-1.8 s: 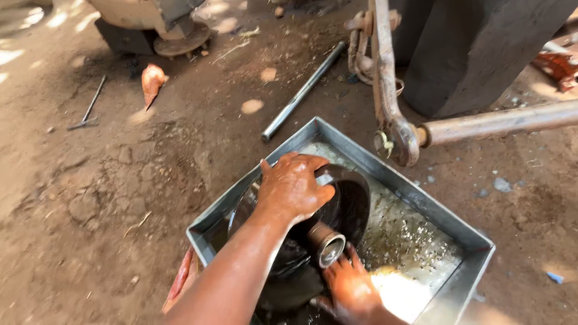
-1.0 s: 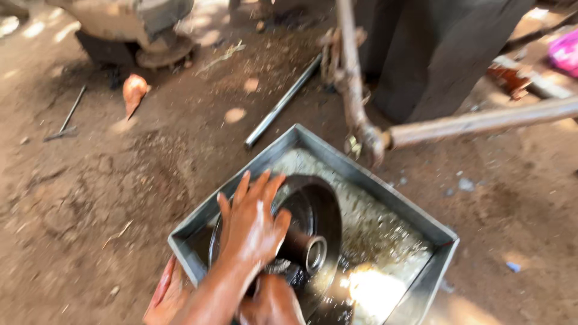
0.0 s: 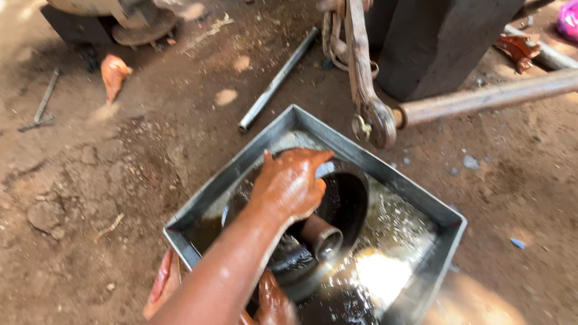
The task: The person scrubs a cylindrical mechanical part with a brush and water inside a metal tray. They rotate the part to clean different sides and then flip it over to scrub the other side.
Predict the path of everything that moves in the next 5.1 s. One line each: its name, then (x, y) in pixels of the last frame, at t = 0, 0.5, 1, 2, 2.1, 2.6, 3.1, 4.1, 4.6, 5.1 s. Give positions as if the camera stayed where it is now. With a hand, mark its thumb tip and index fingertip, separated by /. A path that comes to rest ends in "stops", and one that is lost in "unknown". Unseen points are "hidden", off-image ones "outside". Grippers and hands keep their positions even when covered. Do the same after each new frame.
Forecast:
dark round metal drum with central shaft: (303, 226) (302, 227) (305, 223) (301, 234) (303, 225) (303, 227) (307, 218) (319, 221) (313, 221) (308, 227)
left hand: (315, 183)/(326, 154) (313, 184)/(320, 155) (318, 179)/(324, 149) (316, 178)/(320, 145) (314, 175)/(319, 149) (337, 169)/(323, 146) (321, 153)/(317, 151) (340, 165)/(337, 153) (343, 161)/(336, 156) (336, 163)/(332, 158)
right hand: (249, 315)/(272, 270) (236, 319)/(264, 278) (269, 307)/(280, 293) outside/(335, 308) outside (310, 299)/(314, 291) (290, 222)/(282, 208) (317, 196)/(316, 193) (319, 196)/(315, 199) (329, 201)/(328, 184)

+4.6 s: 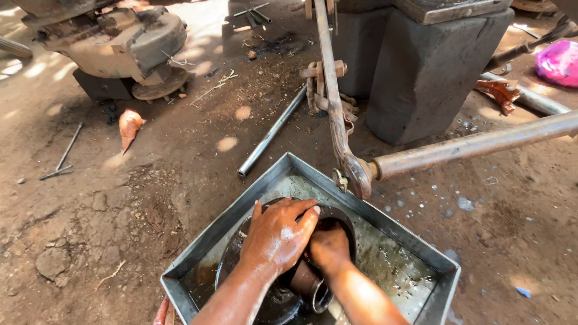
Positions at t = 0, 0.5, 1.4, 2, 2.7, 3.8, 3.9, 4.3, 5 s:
left hand: (317, 211)/(314, 204) (312, 213)/(311, 206) (319, 226)/(318, 206) (312, 221)/(310, 205) stops
right hand: (306, 240)/(304, 242) (315, 244)/(315, 227) (255, 304)/(259, 285) (303, 292)/(308, 279) (279, 311)/(287, 308) (308, 221)/(306, 221) (301, 242)/(305, 241) (321, 236)/(317, 228) (280, 288)/(276, 277)

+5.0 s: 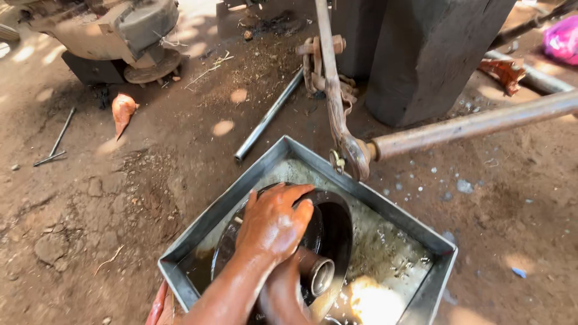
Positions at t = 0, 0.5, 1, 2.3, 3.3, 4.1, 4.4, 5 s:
dark round metal drum with central shaft: (287, 255) (285, 256) (283, 259) (305, 272) (301, 268) (292, 269) (291, 268) (295, 260)
small dark scrubbing brush: hidden hidden (303, 320) (409, 271) hidden hidden outside outside
left hand: (308, 203)/(308, 187) (295, 202)/(296, 185) (308, 206)/(307, 190) (335, 211)/(334, 194) (328, 214)/(321, 192) (316, 212)/(314, 192) (319, 215)/(313, 193) (325, 212)/(322, 187)
right hand: (282, 273)/(278, 262) (333, 238)/(322, 221) (320, 299)/(306, 300) (400, 236)/(407, 274) (341, 292)/(336, 290) outside/(355, 313) outside outside

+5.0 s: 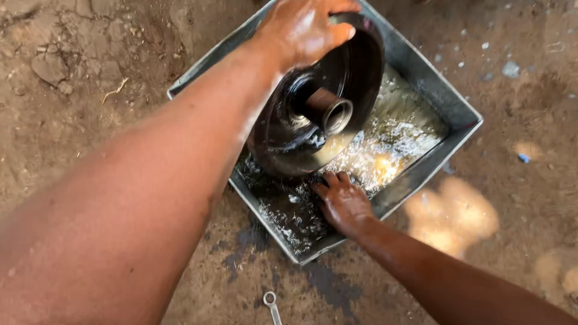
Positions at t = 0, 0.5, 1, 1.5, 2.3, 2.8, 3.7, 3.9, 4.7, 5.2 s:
small dark scrubbing brush: (323, 197) (369, 72) (312, 96) (304, 66) (319, 103) (319, 93) hidden hidden (307, 108) (317, 97)
left hand: (357, 36)/(360, 3) (344, 12)/(336, 19) (347, 7)/outside (311, 22)/outside (336, 31)/outside (334, 34)/outside (348, 46)/(351, 10) (347, 44)/(338, 6) (346, 32)/outside (351, 33)/(340, 0)
right hand: (328, 206)/(323, 181) (368, 66)/(367, 77) (309, 76)/(325, 86) (298, 81)/(305, 71) (321, 107)/(332, 92) (322, 96)/(328, 82) (317, 102)/(331, 91) (303, 125)/(327, 87) (294, 117)/(306, 99) (313, 105)/(334, 108)

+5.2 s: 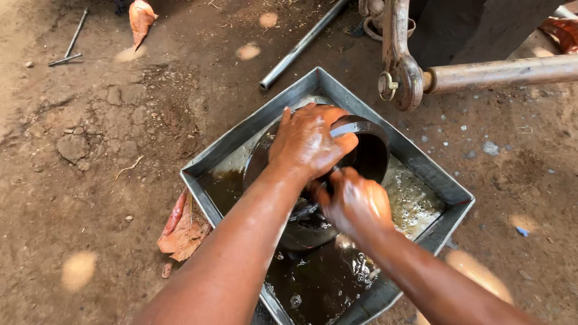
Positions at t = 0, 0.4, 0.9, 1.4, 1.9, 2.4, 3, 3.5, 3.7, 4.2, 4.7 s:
left hand: (352, 140)/(341, 115) (344, 140)/(335, 116) (358, 150)/(349, 120) (351, 158)/(343, 127) (357, 150)/(344, 121) (358, 150)/(345, 119) (355, 149)/(346, 122) (361, 150)/(346, 119) (362, 150)/(351, 122) (362, 150)/(355, 125) (355, 137)/(346, 123)
right hand: (320, 193)/(338, 195) (309, 198)/(336, 182) (319, 188)/(316, 183) (324, 181)/(317, 202) (315, 244)/(321, 223) (324, 278)/(321, 250) (306, 263)/(298, 234) (281, 231)/(280, 222) (296, 227)/(299, 214) (304, 211)/(317, 186) (328, 161)/(341, 152)

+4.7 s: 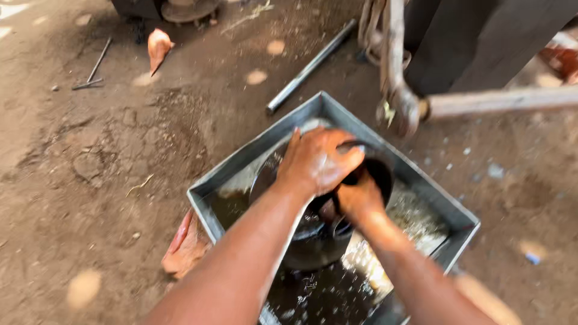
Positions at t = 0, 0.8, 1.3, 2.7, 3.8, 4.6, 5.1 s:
right hand: (330, 179)/(343, 170) (333, 184)/(338, 180) (344, 201)/(334, 200) (324, 174)/(316, 172) (337, 211)/(343, 198) (342, 236)/(345, 199) (273, 271)/(280, 228)

